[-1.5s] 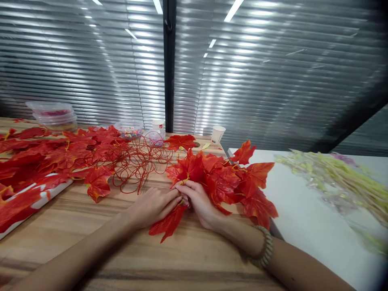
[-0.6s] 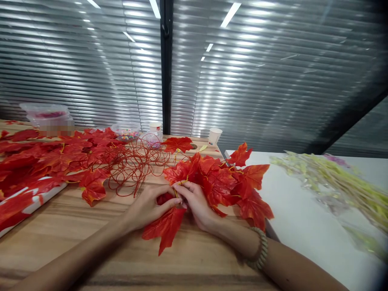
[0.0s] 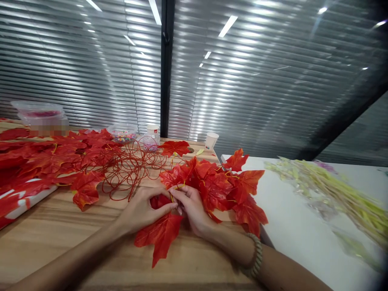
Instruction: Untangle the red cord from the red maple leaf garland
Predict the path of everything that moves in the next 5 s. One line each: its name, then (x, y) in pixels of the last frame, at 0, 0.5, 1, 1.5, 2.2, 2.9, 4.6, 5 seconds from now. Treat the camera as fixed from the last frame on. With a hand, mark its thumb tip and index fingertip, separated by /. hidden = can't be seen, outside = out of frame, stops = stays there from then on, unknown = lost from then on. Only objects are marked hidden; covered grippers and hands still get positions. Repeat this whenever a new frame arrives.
red maple leaf sprig with yellow stem: (172, 202) (172, 200) (173, 199) (176, 196) (180, 190) (184, 186) (130, 173) (162, 194)
left hand: (175, 204)/(175, 205) (171, 205)/(175, 206) (170, 204)/(175, 206) (170, 202)/(173, 204) (167, 196)/(169, 187) (170, 206)/(174, 194) (146, 172)/(142, 171) (167, 190)/(163, 188)
right hand: (170, 189)/(173, 197) (172, 188)/(173, 196) (172, 189)/(173, 197) (173, 186)/(173, 192) (190, 173)/(184, 180) (191, 166)/(188, 178) (192, 168)/(190, 169) (183, 175)/(181, 183)

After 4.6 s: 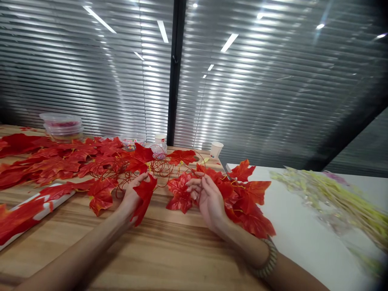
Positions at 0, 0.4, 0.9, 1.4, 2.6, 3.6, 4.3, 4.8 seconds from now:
red maple leaf sprig with yellow stem: (143, 179) (173, 201) (175, 202) (175, 204) (177, 206) (174, 205) stops
left hand: (157, 179)/(154, 178) (177, 197)/(174, 195) (176, 196)/(174, 193) (176, 200)/(176, 195) (178, 201)/(176, 198) (177, 199)/(175, 198) stops
right hand: (201, 177)/(199, 177) (192, 183)/(190, 190) (190, 186)/(186, 181) (184, 197)/(182, 198) (183, 199)/(180, 201) (181, 202)/(177, 203) (179, 202)/(177, 202) (177, 203)/(176, 204)

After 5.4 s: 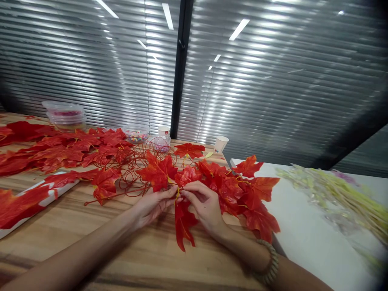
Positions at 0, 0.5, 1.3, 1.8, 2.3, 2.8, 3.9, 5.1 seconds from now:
right hand: (185, 192)/(181, 191) (183, 195)/(182, 193) (183, 193)/(182, 191) (183, 194)/(180, 195) (182, 194)/(180, 196) (182, 195)/(180, 196) (181, 196)/(180, 197) (178, 198)/(180, 199)

